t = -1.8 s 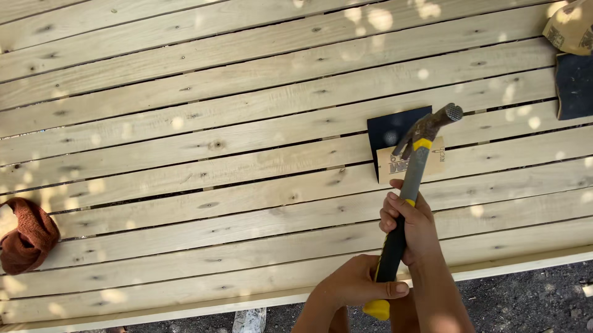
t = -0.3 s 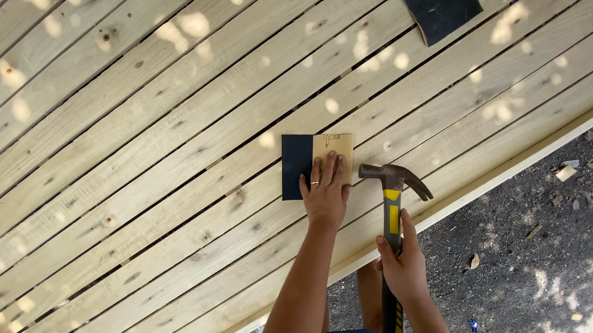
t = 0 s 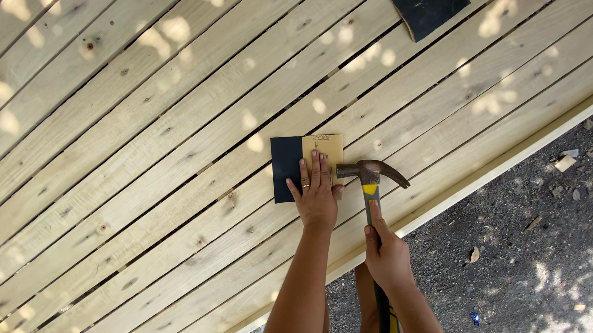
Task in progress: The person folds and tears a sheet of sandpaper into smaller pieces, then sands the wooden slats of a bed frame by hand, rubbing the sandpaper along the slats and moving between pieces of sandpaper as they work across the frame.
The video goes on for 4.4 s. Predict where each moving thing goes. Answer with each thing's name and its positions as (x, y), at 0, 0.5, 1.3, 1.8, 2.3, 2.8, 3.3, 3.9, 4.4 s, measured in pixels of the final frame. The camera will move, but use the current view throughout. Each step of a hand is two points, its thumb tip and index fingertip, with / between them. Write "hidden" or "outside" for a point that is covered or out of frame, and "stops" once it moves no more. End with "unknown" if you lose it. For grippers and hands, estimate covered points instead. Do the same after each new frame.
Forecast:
claw hammer with yellow and gray handle: (375, 225) (397, 204) (394, 214) (390, 189) (386, 185) (409, 194) (423, 231) (400, 221) (378, 203)
large black sandpaper sheet with tan back: (305, 168) (316, 165) (323, 168) (317, 159) (318, 164) (327, 183) (376, 157) (378, 139) (367, 143)
left hand: (350, 173)/(325, 134) (366, 167)/(337, 128) (377, 167)/(346, 124) (372, 154)/(337, 108) (373, 160)/(337, 114) (356, 170)/(323, 139) (370, 180)/(344, 149) (369, 201)/(366, 162) (363, 198)/(355, 159)
right hand: (365, 224)/(372, 195) (388, 211)/(421, 185) (387, 220)/(401, 201) (377, 186)/(391, 168) (369, 179)/(385, 161) (390, 184)/(402, 170) (406, 224)/(417, 217) (387, 219)/(396, 198) (360, 196)/(374, 177)

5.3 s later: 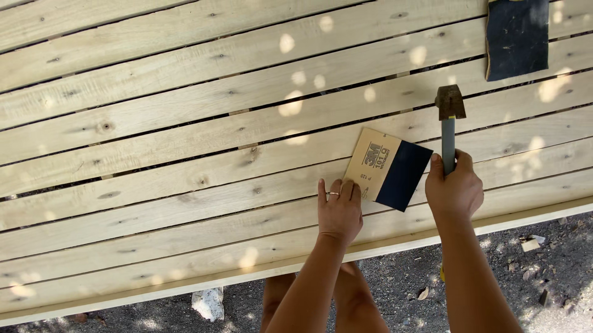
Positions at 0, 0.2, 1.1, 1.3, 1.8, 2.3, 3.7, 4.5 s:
claw hammer with yellow and gray handle: (448, 166) (488, 170) (487, 177) stops
large black sandpaper sheet with tan back: (386, 168) (393, 171) (412, 195) (398, 202) (381, 204) (383, 209) (387, 228) outside
left hand: (366, 190)/(366, 158) (399, 174)/(371, 120) (430, 184)/(395, 144) (366, 178)/(386, 168) (347, 181)/(358, 156) (374, 174)/(369, 164) (371, 174)/(349, 153) unknown
right hand: (431, 139)/(451, 137) (475, 144)/(506, 136) (410, 152)/(406, 130) (402, 154)/(397, 146) (397, 180)/(376, 151) (372, 181)/(372, 175) (394, 179)/(397, 179) unknown

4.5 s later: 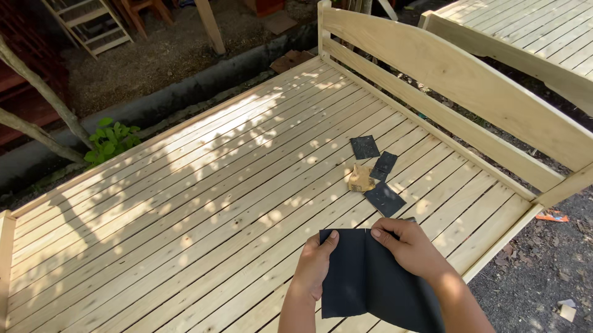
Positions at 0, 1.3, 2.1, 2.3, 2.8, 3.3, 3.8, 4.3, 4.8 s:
large black sandpaper sheet with tan back: (375, 277) outside outside outside outside outside outside outside outside
left hand: (335, 231)/(338, 238) outside outside outside outside outside outside (573, 171)/(535, 192) (574, 171)/(527, 181)
right hand: (374, 232)/(375, 238) outside outside outside outside outside outside outside outside/(563, 224)

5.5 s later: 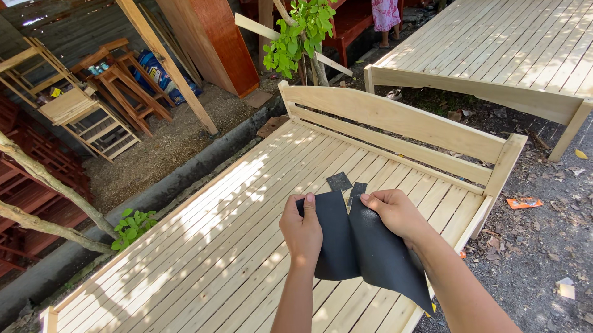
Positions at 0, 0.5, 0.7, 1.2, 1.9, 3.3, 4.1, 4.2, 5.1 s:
large black sandpaper sheet with tan back: (366, 242) (367, 234) (372, 214) (367, 207) (364, 208) (420, 216) (496, 196) (508, 190) (455, 178)
small rectangular black sandpaper piece: hidden hidden hidden hidden hidden (333, 222) (468, 206) (480, 198) (416, 185)
left hand: (311, 193)/(313, 203) (300, 193)/(303, 202) (323, 196)/(321, 201) (304, 192)/(308, 207) (297, 194)/(305, 210) (312, 204)/(322, 219) (454, 182)/(454, 197) (465, 175)/(466, 188) (401, 171)/(407, 177)
right hand: (362, 195)/(358, 207) (400, 218)/(396, 207) (412, 186)/(410, 181) (406, 177)/(419, 180) (409, 178)/(415, 177) (448, 199)/(455, 200) (529, 199)/(534, 200) (536, 198)/(539, 199) (484, 162)/(487, 158)

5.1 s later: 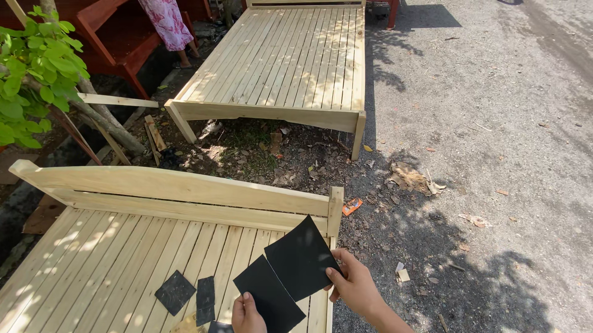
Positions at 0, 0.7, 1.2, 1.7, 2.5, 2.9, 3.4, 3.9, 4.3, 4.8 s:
large black sandpaper sheet with tan back: (302, 258) (296, 245) (274, 256) stops
small rectangular black sandpaper piece: (269, 296) outside outside outside outside hidden hidden hidden hidden hidden
left hand: (245, 287)/(255, 288) outside outside outside outside unknown
right hand: (327, 268)/(327, 256) (298, 233)/(300, 229) outside/(285, 331) outside outside unknown

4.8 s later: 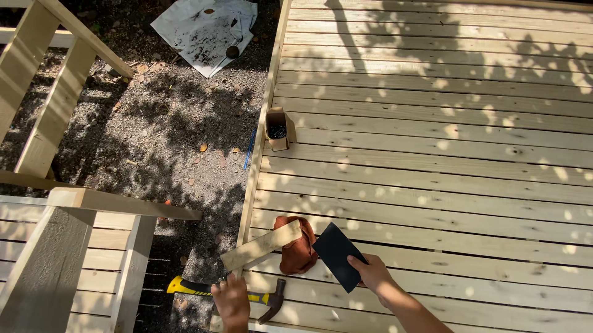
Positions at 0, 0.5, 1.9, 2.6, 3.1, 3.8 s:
small rectangular black sandpaper piece: (339, 256) (412, 267) outside outside outside outside
left hand: (244, 279)/(241, 271) (400, 258)/(400, 273) outside outside outside outside
right hand: (347, 253)/(343, 263) (421, 265)/(412, 274) outside outside outside outside

